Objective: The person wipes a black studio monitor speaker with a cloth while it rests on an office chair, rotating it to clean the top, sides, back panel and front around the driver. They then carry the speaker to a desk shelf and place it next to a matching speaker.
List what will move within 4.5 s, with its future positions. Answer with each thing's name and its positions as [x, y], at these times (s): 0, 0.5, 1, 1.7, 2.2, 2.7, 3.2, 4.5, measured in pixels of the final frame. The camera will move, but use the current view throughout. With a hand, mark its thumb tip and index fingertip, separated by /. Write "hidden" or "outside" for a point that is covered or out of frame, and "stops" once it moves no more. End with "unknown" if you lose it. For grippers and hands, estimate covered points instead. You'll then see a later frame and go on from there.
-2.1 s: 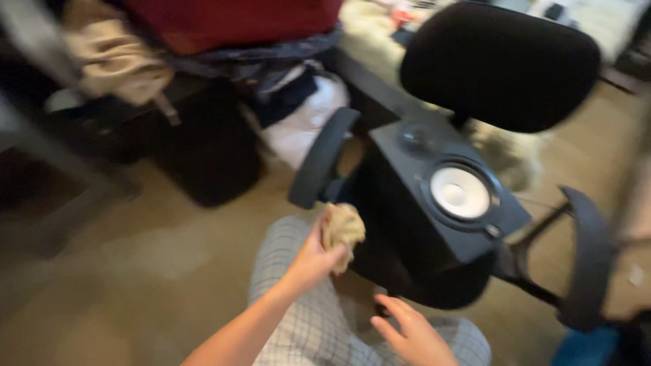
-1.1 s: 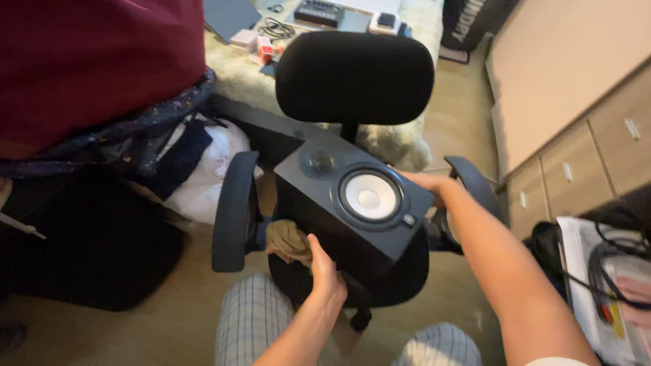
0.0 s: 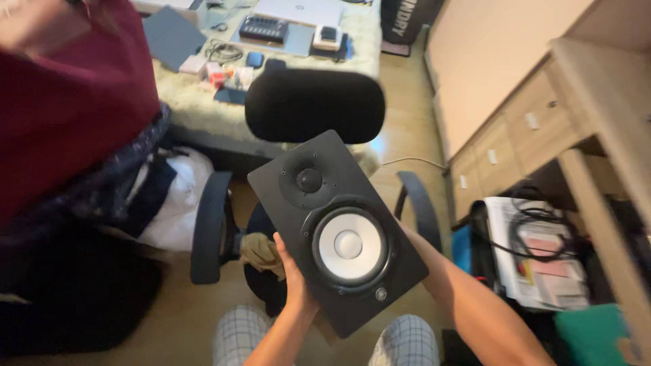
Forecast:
black studio monitor speaker with white cone: [337, 233] outside hidden hidden hidden hidden hidden hidden
left hand: [275, 238]/[315, 222] outside/[632, 179] unknown
right hand: [366, 201]/[346, 222] outside unknown

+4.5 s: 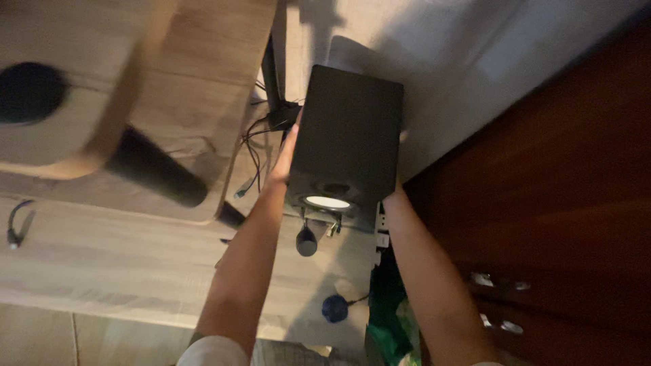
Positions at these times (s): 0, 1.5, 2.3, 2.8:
black studio monitor speaker with white cone: [346, 145] [334, 132] [342, 128] [340, 125]
left hand: [296, 122]/[310, 103] [301, 127]/[293, 113] [289, 187]/[283, 165] [290, 200]/[289, 174]
right hand: [392, 135]/[370, 120] [367, 118]/[357, 119] [402, 113]/[413, 111] [374, 110]/[392, 103]

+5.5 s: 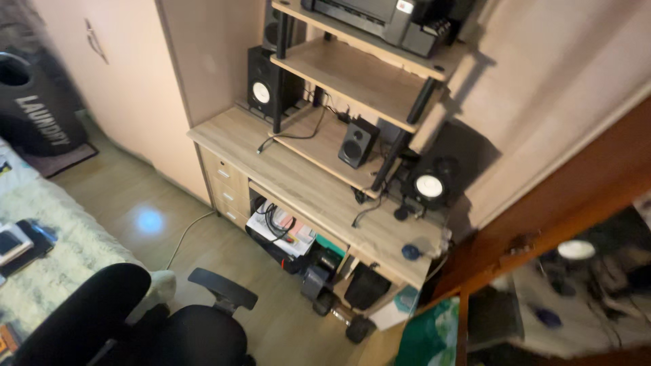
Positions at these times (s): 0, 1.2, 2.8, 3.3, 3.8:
left hand: [235, 359]/[226, 365] outside outside outside [359, 236]/[356, 225]
right hand: [339, 340]/[344, 346] outside outside [343, 331]/[350, 336] [396, 227]/[406, 212]

